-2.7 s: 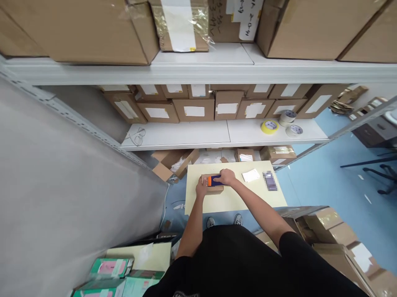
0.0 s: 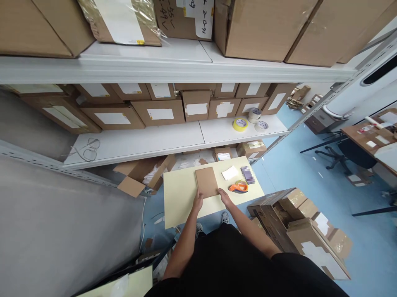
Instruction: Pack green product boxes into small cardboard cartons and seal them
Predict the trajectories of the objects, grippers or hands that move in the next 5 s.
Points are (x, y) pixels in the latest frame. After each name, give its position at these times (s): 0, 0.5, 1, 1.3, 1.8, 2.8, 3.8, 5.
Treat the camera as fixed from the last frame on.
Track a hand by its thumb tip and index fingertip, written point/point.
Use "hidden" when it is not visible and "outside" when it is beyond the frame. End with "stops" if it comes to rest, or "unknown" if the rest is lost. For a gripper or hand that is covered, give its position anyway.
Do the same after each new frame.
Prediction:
white shipping label: hidden hidden (225, 173) (229, 171) (231, 169) (215, 169) (230, 166) (227, 173)
left hand: (204, 192)/(199, 186) (222, 171)/(220, 167) (225, 173)/(223, 173) (224, 170)/(224, 172) (225, 167)/(224, 171) (212, 173)/(210, 175) (234, 175)/(232, 175) (228, 173)/(227, 173)
right hand: (218, 187)/(217, 187) (232, 170)/(231, 167) (230, 179)/(227, 173) (233, 176)/(230, 170) (242, 169)/(237, 162) (235, 167)/(231, 160) (243, 173)/(242, 174) (231, 174)/(231, 175)

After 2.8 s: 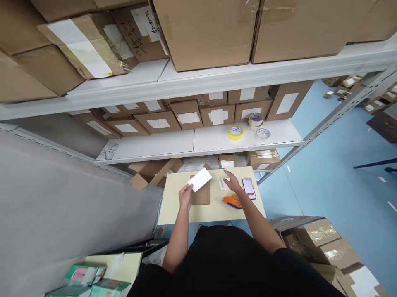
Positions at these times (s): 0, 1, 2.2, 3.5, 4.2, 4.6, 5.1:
white shipping label: (200, 179) (211, 179) (204, 187) (134, 190) (187, 189) (197, 187) (198, 188)
left hand: (194, 183)/(194, 185) (216, 189)/(215, 188) (204, 186)/(206, 186) (134, 198)/(137, 198) (184, 197)/(183, 194) (192, 193)/(191, 195) (195, 195)/(193, 194)
right hand: (224, 180)/(222, 171) (223, 189)/(223, 190) (204, 189)/(207, 189) (146, 189)/(148, 196) (189, 192)/(191, 195) (201, 192)/(203, 187) (201, 193)/(203, 189)

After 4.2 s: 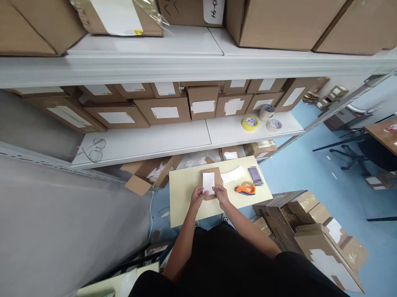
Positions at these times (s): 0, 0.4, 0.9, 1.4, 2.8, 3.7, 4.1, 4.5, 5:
small brown cardboard carton: (211, 181) (211, 181) (211, 181) (212, 181) (232, 178) (299, 213) (299, 221) stops
left hand: (209, 192)/(204, 190) (210, 188)/(209, 189) (211, 189)/(209, 188) (211, 190)/(212, 184) unknown
right hand: (213, 187)/(213, 190) (218, 185)/(218, 180) (217, 186)/(218, 182) (217, 190)/(218, 186) (241, 201)/(243, 195) (335, 234)/(330, 230) (380, 240)/(381, 237) (357, 224)/(356, 220) (330, 211)/(331, 206)

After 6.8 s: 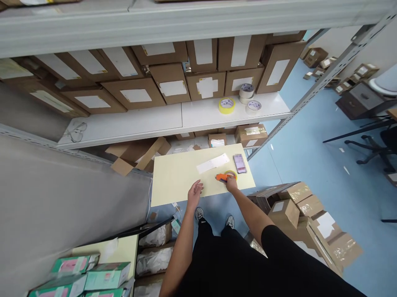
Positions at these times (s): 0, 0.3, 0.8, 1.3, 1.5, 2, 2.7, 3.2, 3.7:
orange and blue tape dispenser: (226, 177) (214, 172) (189, 166) (195, 155) (198, 144) (200, 132) (201, 114) (204, 116) (204, 116)
left hand: (201, 185)/(200, 181) (189, 173)/(190, 170) (172, 161)/(178, 158) (178, 140)/(184, 143) (179, 129)/(186, 131) (185, 127)/(177, 117) (169, 143)/(158, 129) (160, 163)/(153, 155) (114, 233)/(103, 229)
right hand: (221, 180)/(222, 176) (213, 176)/(216, 174) (184, 176)/(188, 167) (192, 161)/(195, 157) (197, 151)/(199, 147) (200, 138)/(200, 132) (202, 118)/(202, 115) (183, 139)/(181, 129) (141, 206)/(136, 198)

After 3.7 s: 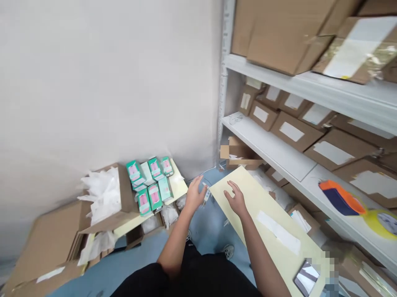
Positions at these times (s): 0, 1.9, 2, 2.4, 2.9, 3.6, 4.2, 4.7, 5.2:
green product box: (134, 171) (121, 176) (121, 178) (132, 176) (181, 181) (248, 201) (249, 194) (247, 200) (244, 198)
right hand: (225, 191)/(226, 182) (132, 180)/(135, 176) (135, 182)/(137, 177) (145, 182)/(150, 174) (186, 186)/(192, 179) (246, 211)/(251, 199) (244, 203)/(251, 197) (242, 207)/(250, 202) (238, 207)/(248, 204)

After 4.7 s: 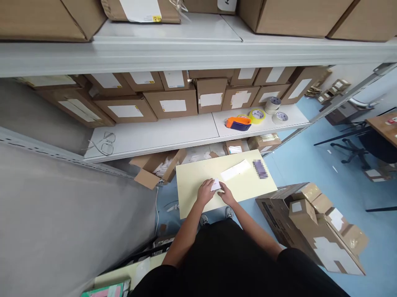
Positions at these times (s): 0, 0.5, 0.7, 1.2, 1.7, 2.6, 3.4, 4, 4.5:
white tumbler with lid: hidden hidden hidden hidden (213, 187) (221, 172) (222, 181) (227, 170) (228, 171)
left hand: (214, 191)/(215, 180) (208, 178)/(199, 170) (210, 181)/(208, 176) (208, 190)/(210, 179) (211, 194)/(211, 181) (214, 195)/(212, 179) unknown
right hand: (218, 193)/(217, 183) (217, 197)/(217, 185) (217, 195)/(216, 185) (214, 186)/(214, 186) (220, 186)/(216, 183) (222, 171)/(228, 164) (228, 187)/(222, 161) (230, 185)/(235, 152) (227, 188)/(234, 152)

